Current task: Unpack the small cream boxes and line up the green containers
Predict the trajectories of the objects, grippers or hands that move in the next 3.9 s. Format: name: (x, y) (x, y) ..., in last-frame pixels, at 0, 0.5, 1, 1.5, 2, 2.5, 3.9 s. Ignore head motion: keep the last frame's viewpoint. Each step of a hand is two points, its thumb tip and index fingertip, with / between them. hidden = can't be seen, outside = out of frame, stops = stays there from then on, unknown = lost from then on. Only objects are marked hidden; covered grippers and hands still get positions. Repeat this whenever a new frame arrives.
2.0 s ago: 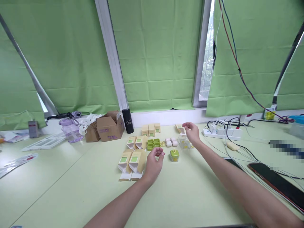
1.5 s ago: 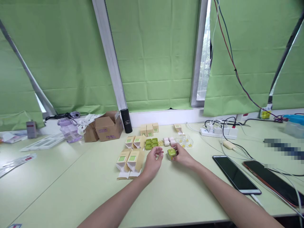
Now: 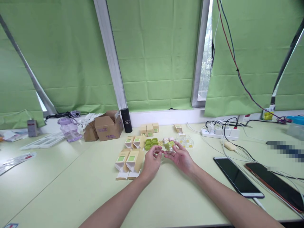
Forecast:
green plastic container: (168, 146) (166, 148) (166, 150) (165, 151) (164, 152) (159, 147) (160, 150)
clear plastic cover: (170, 149) (169, 150) (169, 151) (169, 151) (168, 151) (168, 150) (191, 149)
left hand: (162, 152)/(162, 149) (163, 148)/(162, 147) (163, 149)/(162, 148) (161, 149)/(162, 149) (160, 150)/(161, 151) (156, 145)/(155, 147) (159, 146)/(156, 150)
right hand: (173, 146)/(172, 142) (168, 152)/(171, 141) (166, 157)/(170, 141) (166, 157)/(167, 144) (166, 158)/(166, 145) (170, 156)/(169, 145) (200, 150)/(196, 149)

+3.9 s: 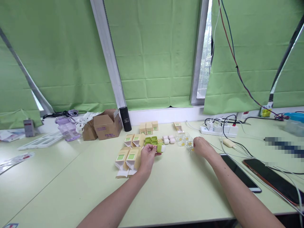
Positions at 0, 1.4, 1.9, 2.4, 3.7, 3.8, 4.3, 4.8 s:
left hand: (159, 144)/(156, 148) (157, 143)/(156, 150) (159, 145)/(159, 145) (163, 149)/(163, 145) (163, 150)/(164, 146) (163, 150)/(165, 147) (163, 150)/(165, 147) (166, 153)/(163, 144)
right hand: (199, 147)/(195, 147) (166, 151)/(163, 144) (165, 150)/(164, 145) (164, 154)/(165, 146) (166, 153)/(162, 147) (166, 153)/(162, 148) (166, 152)/(164, 148) (165, 150)/(165, 146)

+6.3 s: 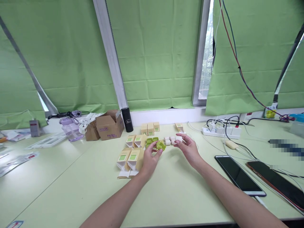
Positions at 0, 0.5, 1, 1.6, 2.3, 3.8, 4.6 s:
green plastic container: (161, 146) (161, 146) (161, 146) (162, 146) (162, 148) (168, 149) (168, 150)
white rounded insert: (178, 139) (175, 143) (174, 145) (174, 146) hidden hidden hidden
left hand: (163, 149)/(159, 142) (162, 149)/(159, 142) (163, 149)/(160, 142) (163, 149)/(159, 142) (165, 153)/(160, 144) (168, 149)/(164, 144) (165, 150)/(165, 147)
right hand: (176, 140)/(177, 135) (178, 146)/(174, 141) (179, 147)/(174, 144) (179, 146)/(175, 144) (176, 147)/(171, 143) (167, 154)/(167, 145) (166, 154)/(166, 145)

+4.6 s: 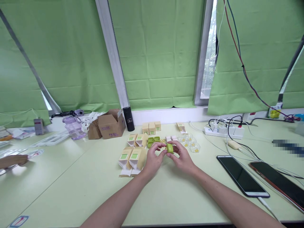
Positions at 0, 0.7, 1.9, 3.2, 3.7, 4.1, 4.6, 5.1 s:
right hand: (168, 153)/(168, 144) (168, 153)/(167, 144) (170, 150)/(169, 141) (174, 150)/(169, 150) (173, 150)/(170, 152) stops

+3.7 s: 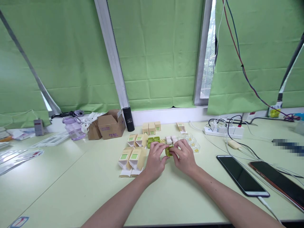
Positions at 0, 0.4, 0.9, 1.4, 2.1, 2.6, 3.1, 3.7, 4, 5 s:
green plastic container: (169, 152) (169, 151) (168, 150) (168, 149) (162, 144) (153, 140) (154, 141) (156, 141) (156, 141) (158, 151)
small yellow plastic stem: hidden hidden hidden hidden (171, 147) (166, 145) (163, 145) hidden hidden hidden
left hand: (167, 155)/(170, 147) (166, 155)/(170, 146) (166, 153)/(169, 144) (165, 153)/(168, 144) (161, 149)/(161, 140) (154, 142)/(151, 137) (154, 140)/(151, 141) (154, 141)/(154, 145) (155, 141)/(154, 145) (158, 153)/(158, 158)
right hand: (173, 150)/(169, 152) (173, 149)/(170, 152) (173, 149)/(170, 152) (173, 150)/(170, 153) (174, 148)/(171, 150) (169, 146)/(167, 149) (166, 146)/(165, 147) (166, 159)/(165, 160) (165, 159)/(163, 156) (164, 158)/(163, 155)

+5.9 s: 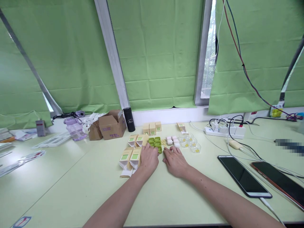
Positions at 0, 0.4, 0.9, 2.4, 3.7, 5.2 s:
small cream box with green label: (158, 126) (158, 126) (158, 126) (162, 126) (167, 156) (167, 157)
left hand: (158, 153)/(159, 157) (157, 153)/(160, 153) (157, 140)/(158, 137) (161, 128)/(162, 123) (159, 155)/(161, 145) (166, 162)/(163, 151)
right hand: (165, 159)/(164, 155) (165, 159)/(165, 157) (172, 165)/(165, 162) (167, 169)/(163, 167) (175, 158)/(171, 148) (177, 150)/(174, 145)

